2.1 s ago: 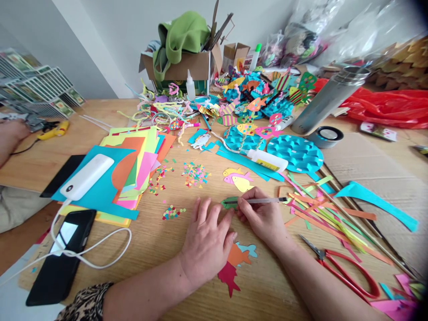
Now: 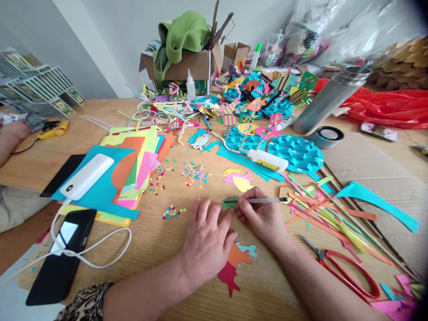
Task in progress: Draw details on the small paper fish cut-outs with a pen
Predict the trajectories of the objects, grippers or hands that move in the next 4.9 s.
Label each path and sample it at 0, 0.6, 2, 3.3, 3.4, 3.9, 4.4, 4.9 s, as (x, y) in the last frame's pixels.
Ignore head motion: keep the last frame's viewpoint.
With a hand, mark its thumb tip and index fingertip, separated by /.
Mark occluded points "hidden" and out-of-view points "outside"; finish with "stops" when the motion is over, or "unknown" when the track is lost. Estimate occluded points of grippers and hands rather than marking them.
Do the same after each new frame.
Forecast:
clear pen with black tip: (256, 201) (256, 201) (256, 201) (257, 200) (256, 200) (266, 201) (275, 204) (284, 212)
right hand: (235, 196)/(242, 204) (235, 197)/(242, 205) (236, 197)/(243, 205) (236, 196)/(242, 204) (236, 196)/(242, 204) (244, 193)/(249, 202) (254, 193)/(258, 200) (269, 190)/(260, 185)

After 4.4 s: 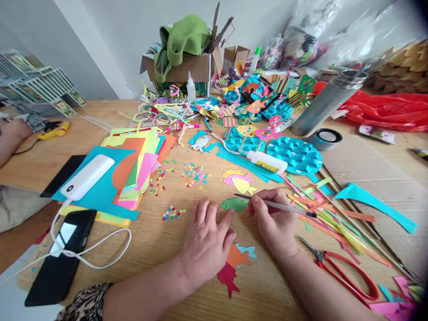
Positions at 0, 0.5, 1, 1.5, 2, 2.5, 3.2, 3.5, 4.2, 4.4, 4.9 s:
clear pen with black tip: (274, 205) (283, 213) (252, 207) (252, 199) (245, 200) (244, 204) (256, 197) (261, 179) (245, 259) (248, 256) (266, 232)
green paper fish: (233, 204) (233, 204) (233, 204) (233, 204) (230, 203) (231, 205) (238, 200) (242, 188) stops
orange paper fish: (237, 257) (237, 257) (237, 257) (237, 257) (237, 257) (237, 257) (237, 257) (237, 257) (228, 256) (230, 260) (240, 240)
left hand: (233, 232)/(235, 213) (233, 233)/(235, 213) (231, 230)/(234, 214) (231, 230)/(233, 213) (227, 224)/(226, 215) (223, 217)/(223, 211) (216, 205)/(219, 201) (215, 205)/(218, 201) (209, 198)/(213, 196) (209, 198)/(212, 196) (210, 200)/(215, 198)
right hand: (253, 194)/(257, 201) (267, 191)/(259, 186) (243, 201)/(240, 191) (244, 206)/(237, 193) (241, 207)/(231, 194) (241, 208)/(231, 198) (251, 200)/(240, 189) (254, 184)/(246, 174) (246, 263)/(227, 259) (250, 261)/(229, 256) (248, 236)/(242, 222)

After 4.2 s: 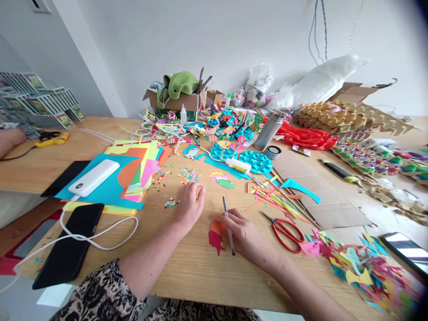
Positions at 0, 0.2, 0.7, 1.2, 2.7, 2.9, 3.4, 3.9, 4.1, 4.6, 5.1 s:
clear pen with black tip: (228, 226) (229, 223) (239, 202) (225, 184) (234, 183) stops
orange paper fish: (217, 227) (218, 230) (224, 211) (218, 193) stops
left hand: (201, 189)/(204, 187) (201, 188)/(203, 187) (203, 190)/(206, 188) (202, 200)/(214, 195) (221, 211)/(222, 199) stops
right hand: (228, 228)/(216, 227) (231, 227)/(217, 225) (229, 206)/(224, 199) (222, 187)/(216, 182) (225, 180)/(225, 187) (223, 182)/(227, 188) stops

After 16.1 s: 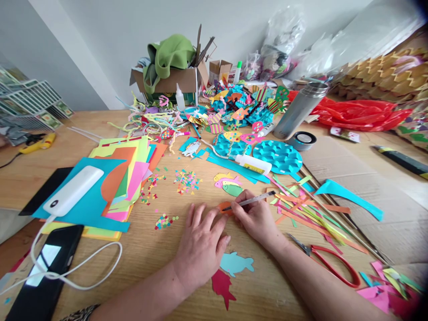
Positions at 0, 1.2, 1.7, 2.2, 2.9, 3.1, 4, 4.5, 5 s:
clear pen with black tip: (248, 202) (248, 202) (248, 202) (262, 200) (252, 200) (251, 200) (248, 199) stops
right hand: (231, 203)/(236, 208) (230, 203)/(235, 209) (230, 203)/(234, 209) (240, 195)/(244, 202) (231, 197)/(237, 205) stops

